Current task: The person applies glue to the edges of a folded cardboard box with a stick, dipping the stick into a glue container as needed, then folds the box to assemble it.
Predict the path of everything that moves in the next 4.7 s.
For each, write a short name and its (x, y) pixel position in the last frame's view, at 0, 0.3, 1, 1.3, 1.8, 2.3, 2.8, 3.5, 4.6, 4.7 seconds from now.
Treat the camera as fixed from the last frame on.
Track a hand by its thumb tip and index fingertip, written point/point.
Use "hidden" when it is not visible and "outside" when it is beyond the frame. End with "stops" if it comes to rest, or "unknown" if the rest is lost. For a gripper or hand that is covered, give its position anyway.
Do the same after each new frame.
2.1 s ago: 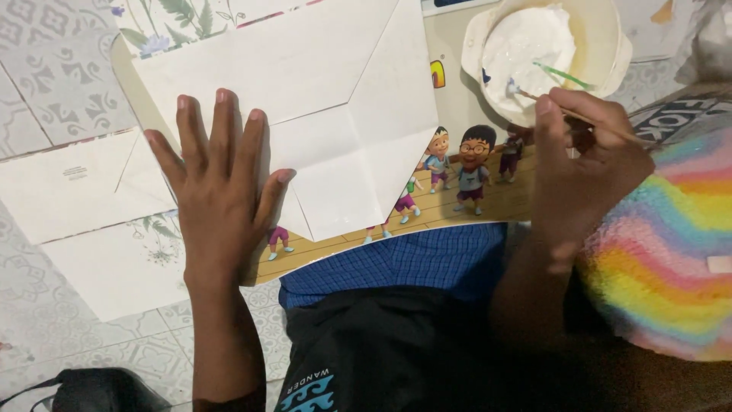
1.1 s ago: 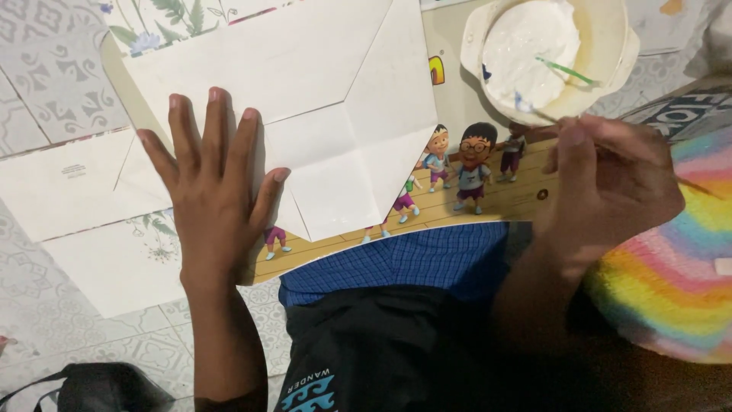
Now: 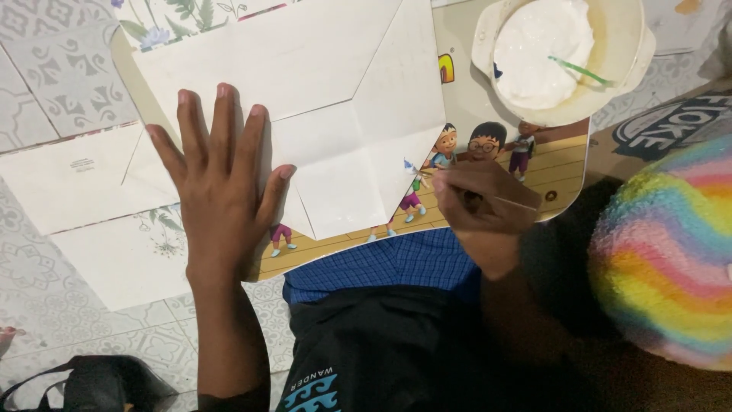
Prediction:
thin wooden glue stick with blue tip: (472, 189) (474, 175) (475, 179) (459, 193) (479, 188) (457, 202) (467, 191) (471, 183) (473, 194) (464, 200)
right hand: (437, 200)/(441, 205) (441, 169)/(449, 167) (441, 167)/(451, 167) (427, 181)/(439, 171) (443, 181)/(456, 168) (435, 182)/(441, 177) (441, 179)/(445, 172) (434, 171)/(443, 166) (436, 181)/(448, 177) (428, 184)/(435, 182)

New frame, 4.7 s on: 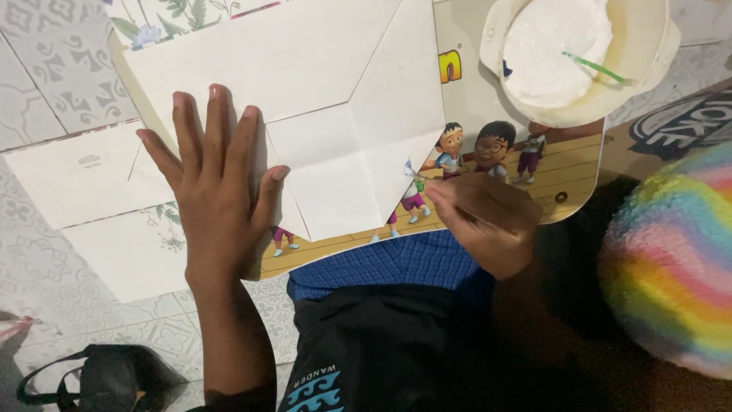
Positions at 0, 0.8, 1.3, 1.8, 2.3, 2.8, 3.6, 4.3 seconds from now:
thin wooden glue stick with blue tip: (465, 206) (453, 219) (457, 214) (463, 209) (462, 206) (468, 201) (445, 218) (438, 230)
right hand: (429, 189)/(436, 187) (421, 207)/(426, 203) (429, 198)/(430, 191) (432, 186)/(436, 186) (433, 187)/(440, 185) (444, 185)/(449, 172) (420, 202)/(419, 197) (411, 224)/(408, 214)

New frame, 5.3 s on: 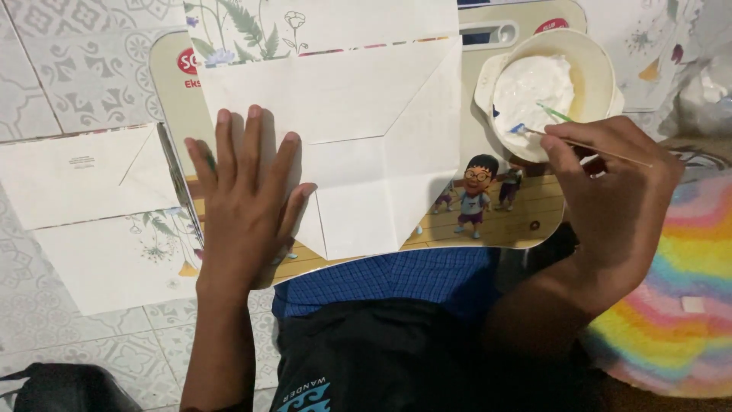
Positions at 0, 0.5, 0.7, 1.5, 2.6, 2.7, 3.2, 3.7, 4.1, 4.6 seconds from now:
thin wooden glue stick with blue tip: (583, 147) (586, 148) (590, 147) hidden (327, 191) (325, 191) (319, 193) (319, 196) (323, 192) (325, 195)
left hand: (312, 182)/(294, 134) (287, 176)/(235, 132) (284, 177)/(235, 131) (270, 196)/(252, 147) (263, 192)/(254, 155) stops
right hand: (554, 135)/(562, 122) (549, 143)/(555, 126) (551, 137)/(559, 127) (614, 190)/(624, 176) (303, 208)/(300, 199) (300, 208)/(301, 201) (297, 213)/(292, 202) (297, 215)/(290, 205) (298, 214)/(296, 200) (301, 210)/(301, 202)

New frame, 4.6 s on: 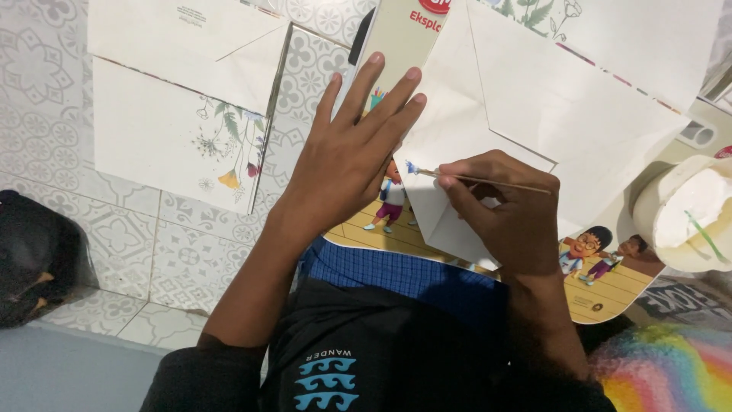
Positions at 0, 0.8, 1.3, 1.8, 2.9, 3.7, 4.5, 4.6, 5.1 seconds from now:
thin wooden glue stick with blue tip: (479, 180) (482, 176) (484, 179) (476, 184) (479, 196) (479, 193) (470, 203) (474, 210) (469, 201)
right hand: (440, 181)/(446, 172) (444, 176)/(448, 171) (445, 178)/(450, 174) (441, 180)/(447, 177) (449, 196)/(451, 189) (444, 190)/(446, 181) (445, 200)/(438, 195) (450, 211)/(445, 201) (444, 201)/(438, 193)

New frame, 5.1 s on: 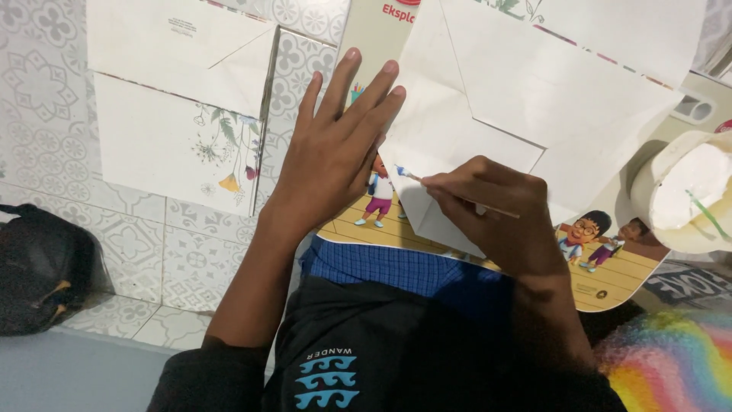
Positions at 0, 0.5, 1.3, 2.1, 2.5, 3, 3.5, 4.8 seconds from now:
thin wooden glue stick with blue tip: (459, 193) (472, 186) (467, 182) (467, 199) (467, 198) (470, 211) (467, 225) outside
right hand: (434, 194)/(428, 186) (438, 191)/(435, 180) (432, 182)/(440, 175) (443, 202)/(448, 198) (438, 196)/(435, 189) (445, 211)/(439, 199) (449, 224)/(438, 213) (693, 212)/(709, 202)

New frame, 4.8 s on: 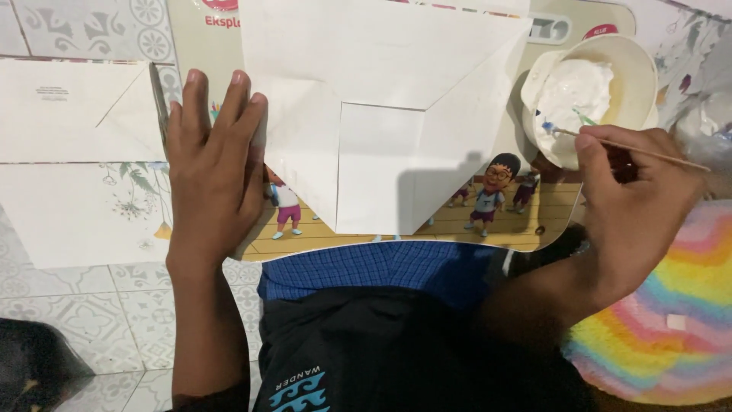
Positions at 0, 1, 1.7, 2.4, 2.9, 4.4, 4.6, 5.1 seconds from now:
thin wooden glue stick with blue tip: (624, 147) (393, 175) (388, 186) (380, 193) (387, 199) (375, 176) (384, 183) (376, 177)
right hand: (582, 138)/(590, 125) (357, 188)/(356, 179) (361, 196)/(352, 186) (355, 196)/(344, 187) (360, 209)/(352, 195) (347, 181)/(351, 183) (356, 189)/(361, 190) (348, 183)/(355, 185)

